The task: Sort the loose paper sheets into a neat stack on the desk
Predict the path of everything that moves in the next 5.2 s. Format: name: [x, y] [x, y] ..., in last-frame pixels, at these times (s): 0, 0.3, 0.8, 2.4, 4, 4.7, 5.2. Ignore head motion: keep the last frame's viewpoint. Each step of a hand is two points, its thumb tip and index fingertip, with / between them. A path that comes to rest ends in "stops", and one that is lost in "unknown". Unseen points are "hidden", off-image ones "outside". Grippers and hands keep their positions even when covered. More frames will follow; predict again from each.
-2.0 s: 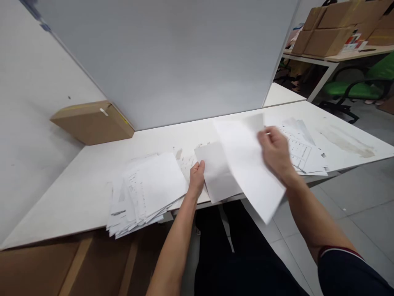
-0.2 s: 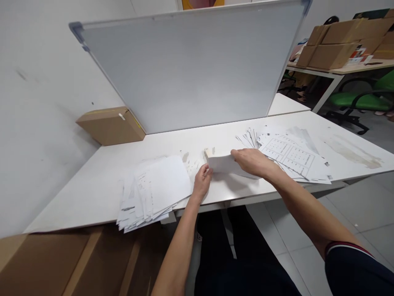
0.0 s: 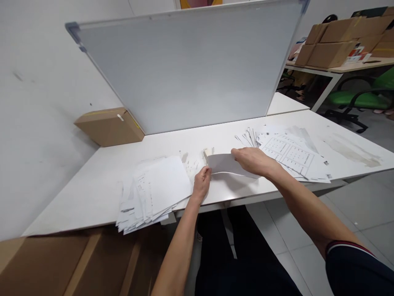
set of white paper sheets: [228, 164] [226, 163] [226, 165] [236, 176] [159, 184] stops
set of white paper sheets: [288, 153] [288, 153] [288, 153] [288, 153] [288, 153] [288, 153] [254, 137]
left hand: [211, 169]/[213, 172] [212, 169]/[212, 175] [211, 169]/[212, 172] [205, 165]/[210, 157] [199, 165]/[197, 156] [206, 167]/[209, 158] [217, 165]/[211, 153]
right hand: [239, 158]/[237, 160] [232, 159]/[235, 160] [233, 158]/[237, 160] [239, 168]/[241, 170] [188, 163]/[189, 163] [270, 152]/[271, 156] [262, 142]/[265, 146]

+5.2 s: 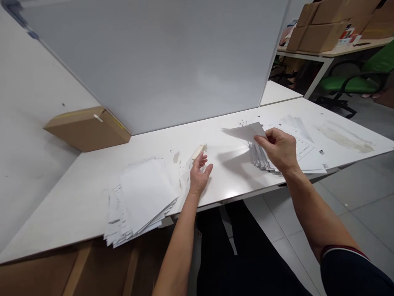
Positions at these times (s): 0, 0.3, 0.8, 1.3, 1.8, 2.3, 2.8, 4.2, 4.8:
set of white paper sheets: [247, 133] [215, 160] [211, 160] [210, 165] [214, 144] [207, 150] [203, 149] [228, 176] [227, 172]
right hand: [256, 137]/[259, 142] [229, 145]/[237, 152] [267, 128]/[271, 140] [217, 142]/[223, 143] [231, 147]/[231, 146] [222, 155]/[219, 150] [224, 149]/[222, 150] [234, 166]/[234, 170] [232, 164]/[233, 167]

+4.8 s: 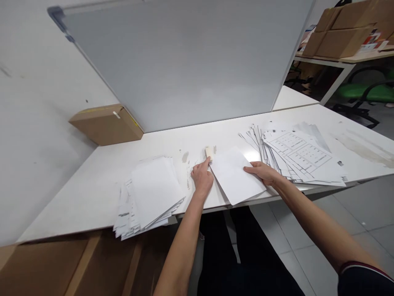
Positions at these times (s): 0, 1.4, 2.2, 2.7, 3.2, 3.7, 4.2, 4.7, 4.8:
set of white paper sheets: [236, 175] [156, 187] stops
set of white paper sheets: [299, 151] [299, 151] [299, 150] [246, 145] [230, 172] [236, 174] [221, 173] [224, 154] [224, 159]
right hand: [242, 168]/[242, 171] [196, 165]/[198, 169] [284, 149]/[282, 157] [269, 141]/[267, 148] [247, 148]/[249, 157] [279, 140]/[278, 148] [234, 152]/[236, 156] [240, 152]/[236, 148] [238, 155]/[235, 149]

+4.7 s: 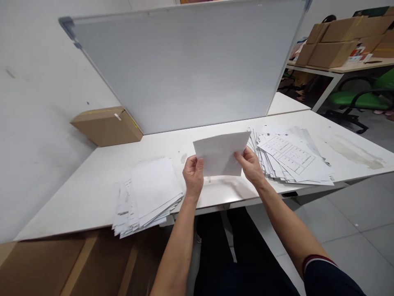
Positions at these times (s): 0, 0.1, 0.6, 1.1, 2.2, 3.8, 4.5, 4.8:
set of white paper sheets: [220, 154] [221, 159] [213, 155] [219, 164] [233, 180] [157, 186] stops
set of white paper sheets: [288, 153] [288, 153] [288, 153] [288, 153] [288, 153] [288, 153] [289, 154] [259, 152]
left hand: [201, 160]/[201, 159] [201, 162]/[201, 162] [198, 161]/[199, 164] [207, 169]/[206, 164] [200, 165]/[205, 157] [205, 167]/[209, 158] [202, 168]/[207, 157] [208, 165]/[208, 156]
right hand: [235, 153]/[232, 149] [233, 155]/[231, 150] [231, 155]/[229, 155] [232, 159]/[231, 161] [238, 171]/[240, 174] [216, 156]/[216, 159] [264, 150]/[268, 149] [264, 144]/[261, 148]

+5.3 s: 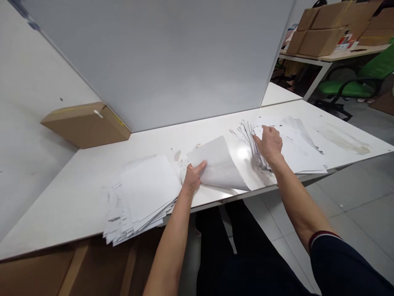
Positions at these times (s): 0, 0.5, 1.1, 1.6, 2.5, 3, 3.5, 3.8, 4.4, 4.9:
set of white paper sheets: [215, 164] [221, 168] [233, 159] [218, 169] [213, 156] [212, 157] [213, 160] [211, 152] [222, 162] [221, 161]
left hand: [207, 162]/[207, 157] [207, 162]/[207, 159] [206, 161]/[206, 159] [203, 159]/[207, 160] [201, 164]/[201, 164] [199, 163]/[198, 159] [193, 160]/[196, 157] [195, 156]/[197, 159] [207, 171]/[206, 163] [206, 171]/[205, 177]
right hand: [252, 136]/[259, 131] [258, 140]/[262, 139] [290, 113]/[276, 117] [222, 139]/[222, 141] [226, 154]/[225, 149] [227, 155]/[224, 149] [226, 156]/[224, 150] [225, 153]/[222, 149] [231, 156]/[233, 159] [230, 154]/[233, 158]

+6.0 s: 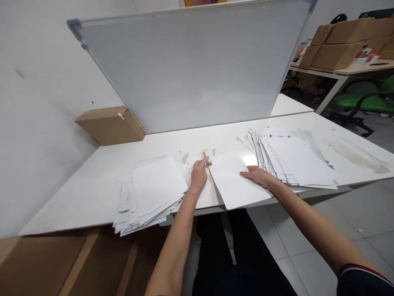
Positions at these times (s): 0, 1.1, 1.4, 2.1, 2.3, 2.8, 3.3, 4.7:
set of white paper sheets: [237, 182] [174, 182] [159, 185] stops
set of white paper sheets: [298, 160] [298, 160] [298, 160] [290, 152] [271, 150] [217, 165] [220, 166] [214, 159]
right hand: [239, 173]/[240, 176] [184, 167]/[186, 169] [198, 159]/[200, 157] [284, 153]/[284, 157] [277, 147]/[276, 150] [232, 152]/[237, 158] [276, 135]/[272, 141] [228, 157]/[225, 152]

